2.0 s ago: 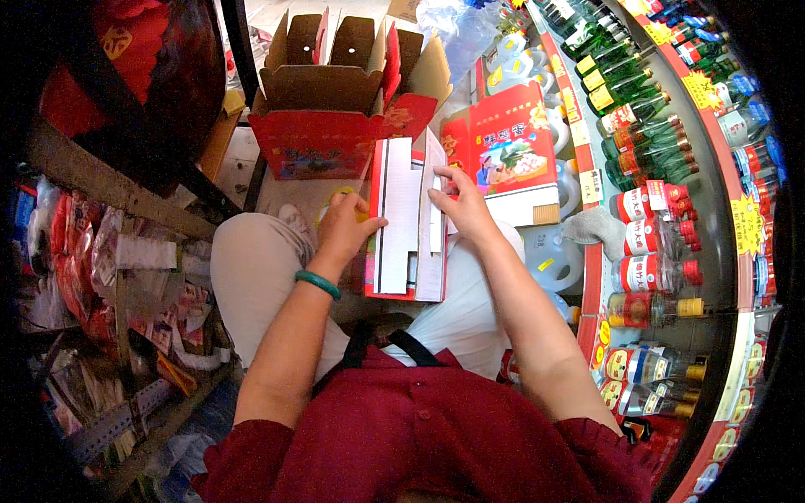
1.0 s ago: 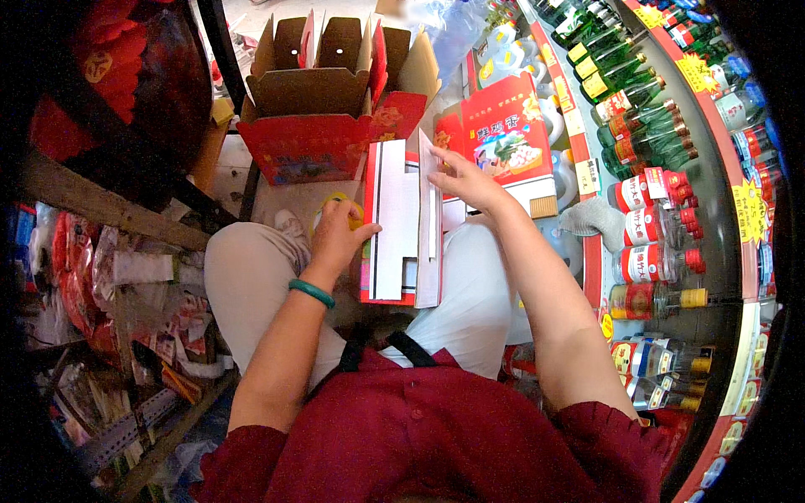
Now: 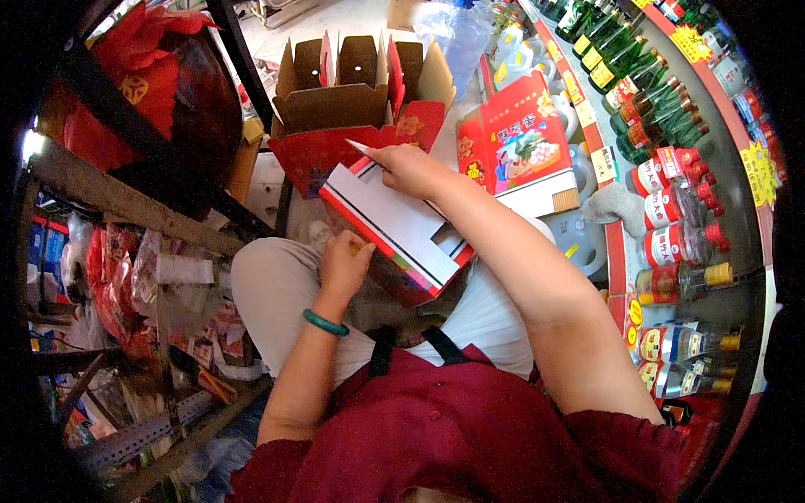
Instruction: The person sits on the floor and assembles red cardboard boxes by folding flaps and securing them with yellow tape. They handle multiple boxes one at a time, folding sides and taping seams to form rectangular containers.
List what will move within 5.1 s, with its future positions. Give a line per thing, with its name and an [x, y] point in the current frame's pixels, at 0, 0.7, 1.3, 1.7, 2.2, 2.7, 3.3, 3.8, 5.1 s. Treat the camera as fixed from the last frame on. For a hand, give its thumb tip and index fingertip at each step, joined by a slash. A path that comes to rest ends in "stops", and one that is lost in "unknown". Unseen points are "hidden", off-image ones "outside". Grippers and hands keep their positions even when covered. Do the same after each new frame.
red and white cardboard box: [398, 229] [403, 227] [413, 226] [416, 223] [414, 225] stops
yellow tape roll: [351, 249] [290, 209] [321, 212] [324, 208] [325, 210] [321, 212] [320, 207] [321, 204] [328, 204]
left hand: [371, 247]/[358, 248] [305, 188]/[290, 195] [343, 210]/[322, 211] [345, 208]/[322, 209] [347, 209]/[325, 211] [342, 214]/[324, 214] [336, 201]/[323, 209] [338, 197]/[322, 206] [342, 198]/[328, 206]
right hand: [386, 178]/[369, 155] [394, 187]/[364, 168] [396, 207]/[381, 180] [413, 211]/[404, 200] [393, 208]/[375, 192] [388, 215]/[373, 199] [423, 217]/[411, 203] [425, 201]/[416, 194] [384, 188]/[388, 184]

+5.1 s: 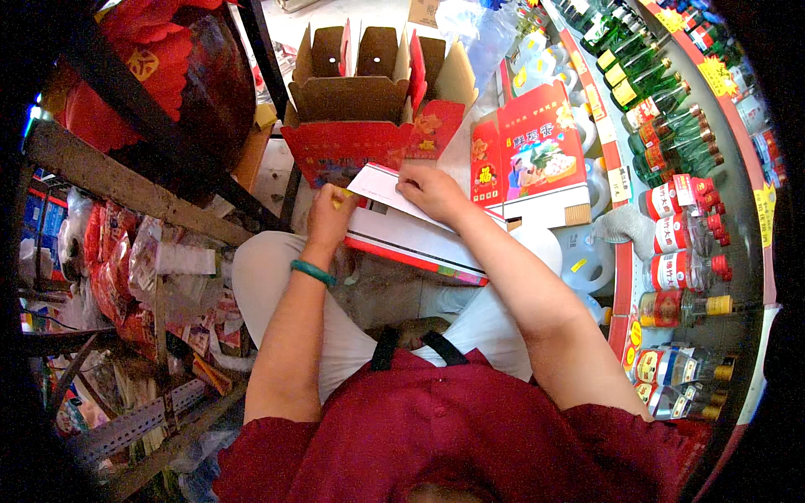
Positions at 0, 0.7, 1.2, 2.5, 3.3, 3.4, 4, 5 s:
red and white cardboard box: [421, 228] [419, 232] [420, 233] [417, 225] [419, 212] [420, 212] [435, 218] [435, 218]
yellow tape roll: [338, 199] [332, 204] [343, 192] [330, 197] [360, 177] [375, 180] [440, 207] [425, 198]
left hand: [354, 194]/[338, 201] [357, 191]/[340, 197] [365, 199]/[343, 195] [354, 203]/[326, 191] [334, 154]/[340, 153] [343, 154]/[352, 153] [448, 203]/[448, 194] [441, 226]/[452, 199]
right hand: [400, 187]/[404, 183] [397, 197]/[405, 196] [406, 200]/[408, 197] [452, 237]/[502, 209] [445, 227]/[441, 211] [443, 229]/[438, 215] [453, 211]/[451, 195] [447, 213]/[449, 206]

